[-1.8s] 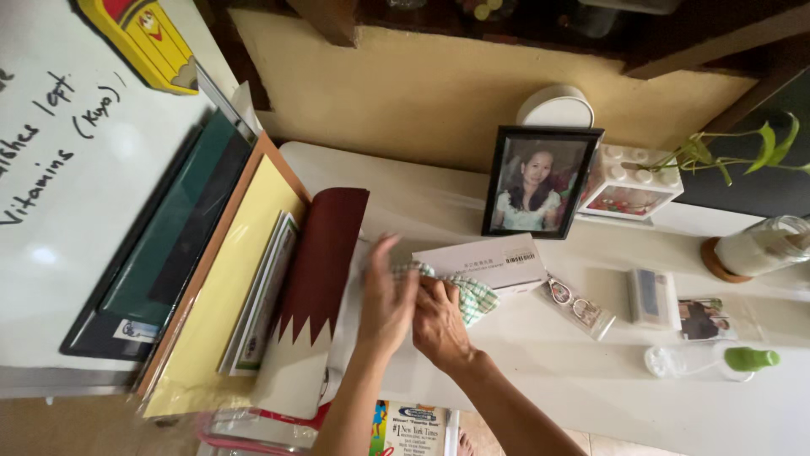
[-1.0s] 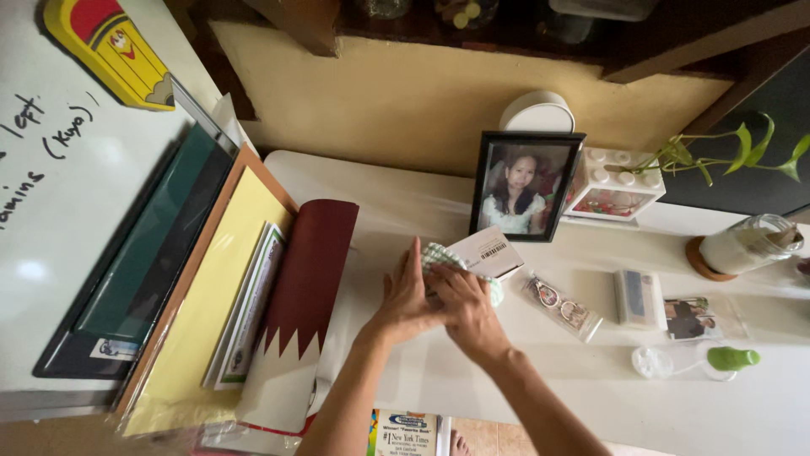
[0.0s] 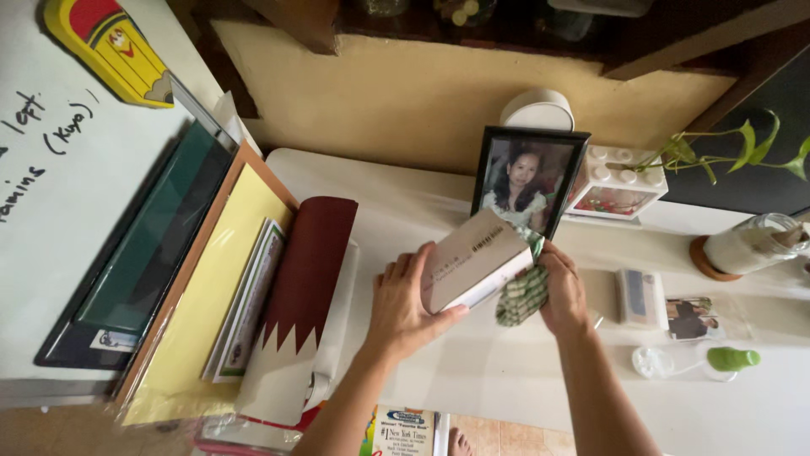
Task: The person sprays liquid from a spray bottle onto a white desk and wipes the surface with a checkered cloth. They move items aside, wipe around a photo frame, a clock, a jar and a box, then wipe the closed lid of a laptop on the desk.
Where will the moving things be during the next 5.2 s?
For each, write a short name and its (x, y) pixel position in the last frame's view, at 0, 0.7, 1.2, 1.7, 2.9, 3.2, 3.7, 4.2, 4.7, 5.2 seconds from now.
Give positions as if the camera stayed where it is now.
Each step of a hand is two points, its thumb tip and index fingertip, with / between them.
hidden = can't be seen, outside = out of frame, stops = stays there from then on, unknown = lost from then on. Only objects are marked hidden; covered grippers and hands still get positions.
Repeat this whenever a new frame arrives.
green checkered cloth: (521, 291) (454, 340) (531, 315) (460, 253) (394, 282) (396, 227) (368, 177) (273, 176) (380, 189) (398, 277)
white cardboard box: (473, 262) (479, 223) (413, 202) (427, 168) (499, 262) (502, 264) (468, 241) (468, 234) (466, 237) (383, 169)
left hand: (462, 314)/(427, 246) (480, 277)/(418, 218) (425, 242)/(363, 198) (443, 215)/(379, 171) (440, 313)/(438, 283) (430, 240)/(416, 213) (414, 196)/(396, 175) (320, 157)/(280, 171) (406, 213)/(401, 188) (422, 303)/(420, 307)
right hand: (535, 256)/(517, 241) (472, 301)/(452, 295) (517, 338)/(521, 319) (393, 271)/(396, 242) (521, 311)/(533, 248) (517, 312)/(532, 257) (475, 287)/(484, 245) (481, 288)/(490, 242) (490, 293)/(492, 243) (419, 222)/(415, 178)

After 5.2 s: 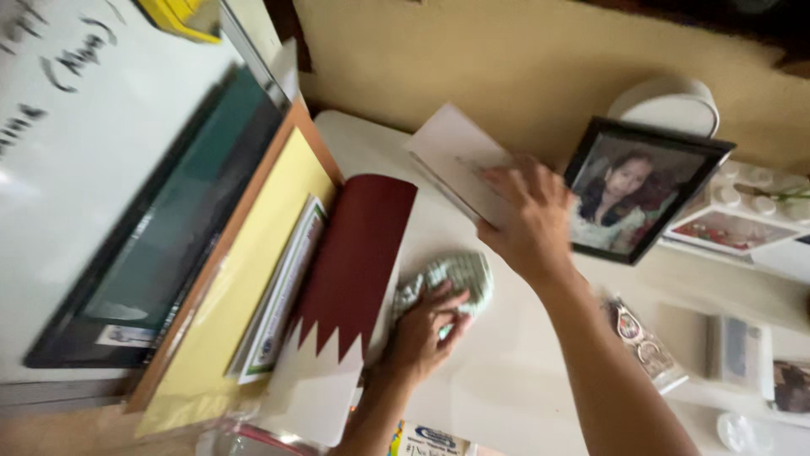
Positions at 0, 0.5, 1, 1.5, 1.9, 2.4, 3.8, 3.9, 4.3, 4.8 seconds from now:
green checkered cloth: (445, 285) (441, 293) (431, 295) (471, 291) (496, 282) (440, 228) (515, 337) stops
white cardboard box: (466, 165) (445, 159) (365, 124) stops
maroon and white paper flag: (344, 291) (344, 291) (344, 291) (299, 262) (310, 252) (267, 244) (291, 259) (293, 260) (295, 258) (346, 268)
stack of papers and certificates: (278, 291) (278, 291) (278, 291) (269, 303) (278, 320) (233, 340) (261, 333) (262, 334) (263, 332) (304, 298)
pale zippered pouch: (388, 311) (388, 311) (388, 311) (388, 311) (388, 311) (351, 265) (365, 276) (365, 277) (373, 281) (395, 306)
left hand: (466, 317)/(462, 319) (473, 328)/(464, 287) (473, 325)/(466, 286) (364, 287)/(336, 242) (373, 291)/(340, 253) (313, 248)/(312, 235) (321, 276)/(312, 253) (320, 275)/(311, 251) (323, 270)/(317, 251) (303, 258)/(302, 252)
right hand: (484, 228)/(491, 177) (457, 201)/(477, 168) (435, 178)/(422, 152) (453, 334)/(459, 297) (476, 302)/(480, 265) (411, 244)/(413, 213) (355, 305)/(382, 300) (350, 292)/(374, 293) (388, 295)/(394, 302) (397, 311)/(400, 315)

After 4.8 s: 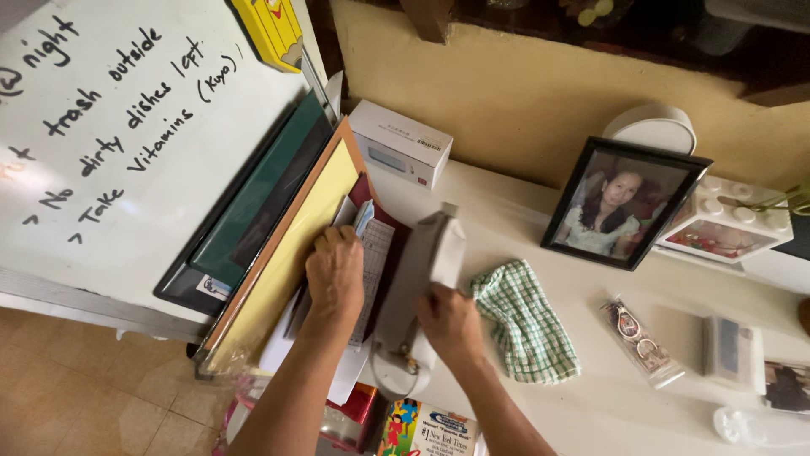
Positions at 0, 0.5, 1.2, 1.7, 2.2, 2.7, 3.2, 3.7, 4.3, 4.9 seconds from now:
green checkered cloth: (525, 320) (525, 320) (525, 320) (525, 320) (525, 320) (525, 320) (525, 320) (526, 290) (517, 274) (513, 272)
white cardboard box: (399, 143) (399, 143) (399, 143) (399, 143) (399, 143) (399, 143) (399, 143) (399, 143) (395, 129) (406, 126)
maroon and white paper flag: (377, 260) (370, 239) (362, 221) (369, 215) (369, 238) (376, 224) (392, 240) (390, 251) stops
stack of papers and certificates: (339, 285) (341, 284) (346, 259) (355, 255) (346, 252) (353, 239) (360, 242) (367, 252) stops
pale zippered pouch: (420, 289) (404, 283) (389, 267) (393, 266) (417, 271) (394, 269) (424, 281) stops
black framed portrait: (621, 204) (621, 204) (621, 204) (621, 204) (621, 204) (621, 204) (621, 204) (621, 204) (621, 204) (641, 207)
left hand: (345, 245)/(344, 240) (350, 257)/(345, 231) (353, 251)/(344, 207) (359, 261)/(352, 234) (334, 253)/(336, 248) (357, 258)/(343, 223) (395, 288)/(365, 228) (473, 251)/(479, 214) (446, 189)/(435, 152) (606, 188)/(577, 176)
right hand: (422, 294)/(424, 300) (408, 295)/(415, 305) (374, 285)/(383, 286) (388, 286)/(394, 284) (435, 284)/(435, 283) (379, 280)/(387, 277) (416, 297)/(424, 274) (504, 308)/(501, 278) (488, 296)/(496, 264) (485, 303)/(495, 264)

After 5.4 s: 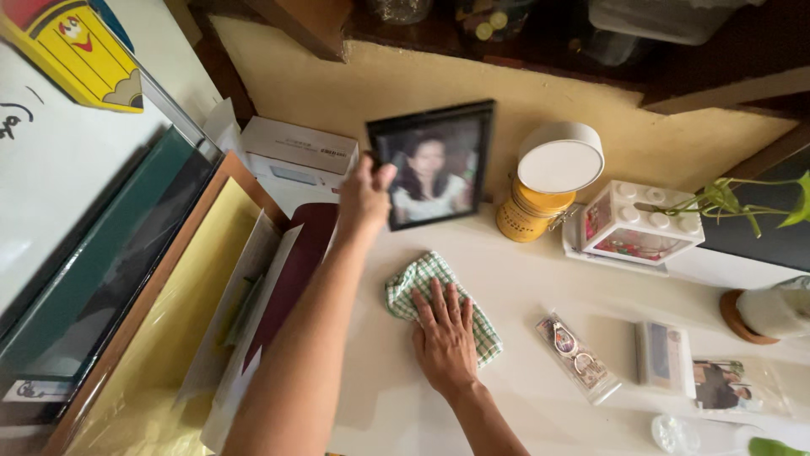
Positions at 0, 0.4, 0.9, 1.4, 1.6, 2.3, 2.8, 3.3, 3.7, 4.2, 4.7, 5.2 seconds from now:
green checkered cloth: (439, 301) (442, 300) (453, 293) (432, 376) (509, 429) (552, 371) (534, 347) (534, 347) (543, 356) (570, 326) (538, 316) (542, 322)
black framed portrait: (432, 166) (394, 161) (384, 164) (396, 159) stops
keychain in clear packet: (577, 355) (577, 355) (577, 355) (577, 355) (577, 355) (470, 268) (475, 238) (455, 258) (444, 270) stops
small clear plastic case: (664, 356) (664, 356) (664, 356) (664, 356) (664, 356) (664, 356) (664, 356) (551, 290) (535, 293) (506, 303) (498, 298) (509, 298)
left hand: (392, 165)/(380, 163) (356, 157)/(342, 156) (359, 156)/(316, 133) (407, 286)/(398, 267) (502, 331)/(512, 306) (466, 275)/(456, 255) (473, 256)/(455, 222) (440, 280)/(432, 247) (487, 293)/(504, 245) (491, 326)/(477, 266) (493, 324)/(475, 261) (498, 324)/(483, 277)
right hand: (420, 326)/(417, 291) (413, 323)/(417, 288) (441, 307)/(446, 283) (383, 387)/(376, 359) (461, 438)/(445, 408) (539, 381)/(526, 351) (589, 337)/(613, 318) (557, 322)/(543, 288) (509, 374)/(497, 341) (564, 339)/(562, 311) (523, 315)/(508, 283) (549, 317)/(561, 303)

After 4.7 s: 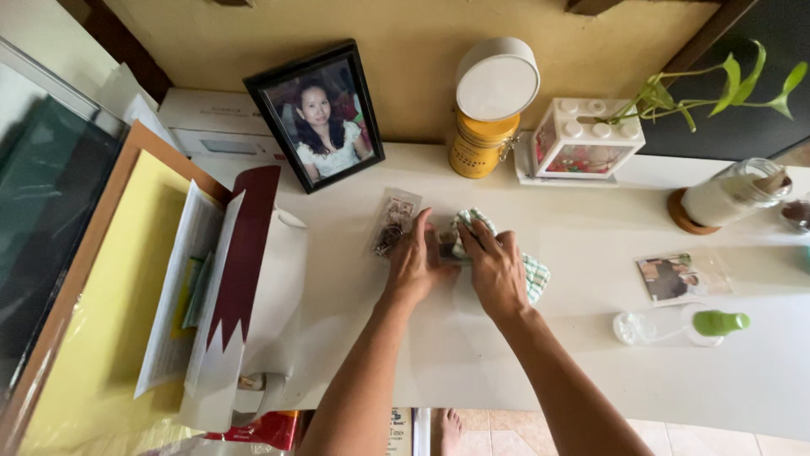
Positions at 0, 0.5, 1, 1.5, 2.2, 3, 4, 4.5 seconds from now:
green checkered cloth: (496, 256) (505, 262) (496, 307) (558, 292) (558, 292) (548, 295) stops
keychain in clear packet: (395, 223) (395, 223) (395, 223) (394, 208) (397, 151) (412, 142) (416, 145) (422, 139)
small clear plastic case: (453, 246) (464, 243) (466, 248) (444, 205) (428, 146) (421, 142) (418, 153) (426, 154)
left hand: (455, 272)/(427, 213) (460, 271)/(438, 227) (450, 274)/(440, 217) (424, 242)/(401, 203) (401, 191)/(392, 168) (413, 173)/(424, 148) (441, 167)/(438, 147) (453, 179)/(431, 147)
right hand: (480, 258)/(461, 229) (508, 255)/(518, 240) (505, 288)/(498, 269) (465, 249)/(454, 223) (437, 204)/(424, 171) (505, 282)/(509, 253) stops

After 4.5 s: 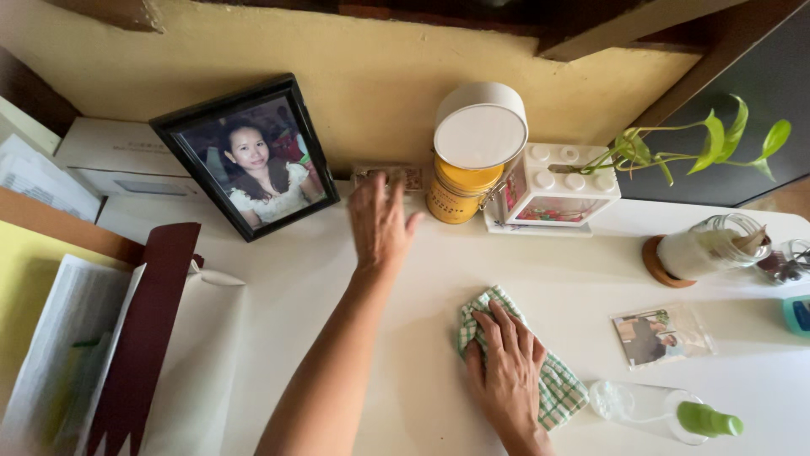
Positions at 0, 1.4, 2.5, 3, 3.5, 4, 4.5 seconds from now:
green checkered cloth: (519, 357) (379, 361) outside (627, 444) stops
clear spray bottle with green cap: (663, 410) (663, 410) (567, 325) (514, 318) stops
small photo in clear sleeve: (657, 337) (657, 337) (657, 337) (635, 317) (613, 316) (612, 315) (618, 292)
left hand: (421, 217)/(397, 182) (305, 295)/(313, 266) (586, 352)/(568, 302) (518, 349)/(502, 294) (459, 335)/(473, 291) (468, 321)/(483, 287) (451, 287)/(460, 256)
right hand: (475, 346)/(481, 314) (308, 356)/(308, 314) (587, 416)/(583, 382) (623, 314)/(709, 321) (594, 312)/(685, 294) (588, 314)/(667, 282) (619, 287)/(658, 256)

